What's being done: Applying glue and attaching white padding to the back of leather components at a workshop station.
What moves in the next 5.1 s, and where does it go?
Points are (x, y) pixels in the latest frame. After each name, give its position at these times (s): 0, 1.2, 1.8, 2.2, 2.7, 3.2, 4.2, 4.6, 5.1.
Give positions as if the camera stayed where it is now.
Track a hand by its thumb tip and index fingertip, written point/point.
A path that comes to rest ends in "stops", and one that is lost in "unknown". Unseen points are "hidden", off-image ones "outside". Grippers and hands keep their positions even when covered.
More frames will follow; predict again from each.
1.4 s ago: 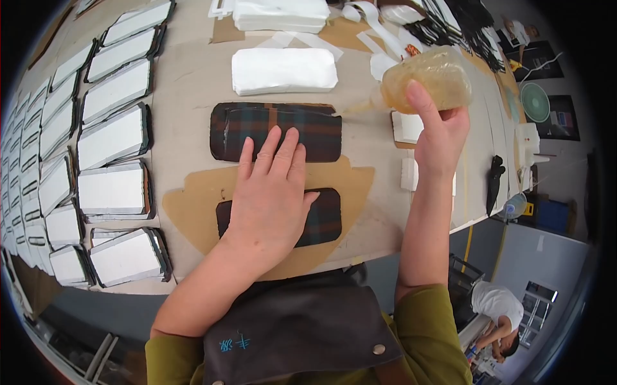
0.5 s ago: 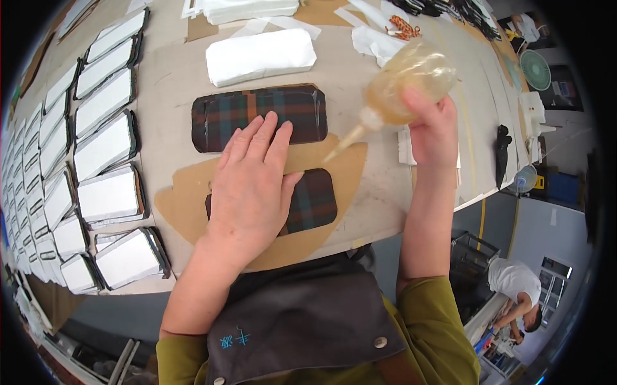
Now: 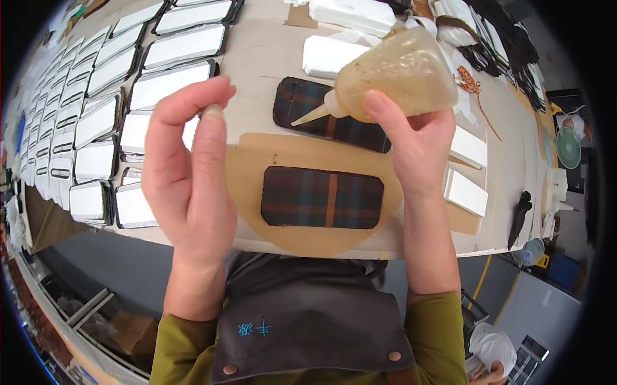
translucent glue squeeze bottle: (393, 79) (552, 180) (374, 123) (359, 129) (387, 133) (370, 138) (465, 172) (455, 189) (403, 178)
left hand: (208, 119)/(215, 84) (343, 214)/(364, 197) (350, 265)/(351, 218) (350, 267)/(352, 219) (351, 267)/(354, 219) (344, 261)/(351, 220) (335, 257)/(347, 213) (334, 253)/(348, 213) (242, 218)/(250, 197)
right hand: (365, 96)/(388, 60) (558, 196)/(555, 166) (381, 120)/(390, 93) (370, 127)/(375, 100) (418, 130)/(399, 105) (373, 144)/(402, 101) (462, 172)/(474, 149) (453, 195)/(460, 165) (413, 193)/(426, 133)

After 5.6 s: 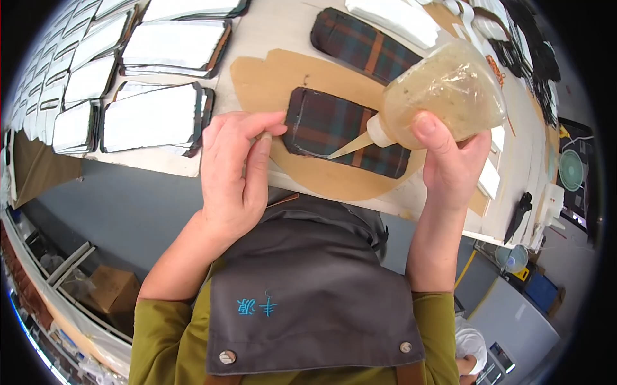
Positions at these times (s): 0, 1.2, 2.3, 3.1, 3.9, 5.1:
translucent glue squeeze bottle: (442, 96) (505, 202) (515, 199) stops
thin white padding sheet: (393, 15) (393, 15) outside (378, 42) (389, 48) (379, 61)
left hand: (260, 140)/(280, 117) (388, 54)/(394, 46) outside (407, 48)/(392, 38) (354, 36)/(327, 31) (341, 51)/(327, 37)
right hand: (414, 115)/(434, 77) (503, 204)/(508, 198) outside (447, 41)/(421, 25) (419, 68)/(422, 65) (408, 82)/(417, 72)

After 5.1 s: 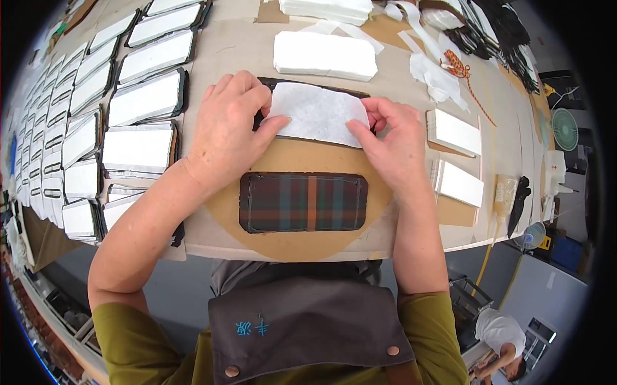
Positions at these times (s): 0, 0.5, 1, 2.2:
left hand: (277, 120)/(259, 112) (276, 118)/(258, 113) (275, 117)/(261, 115) (288, 133)/(300, 97)
right hand: (354, 125)/(360, 112) (384, 120)/(393, 91) (330, 130)/(327, 120) (328, 133)/(322, 116)

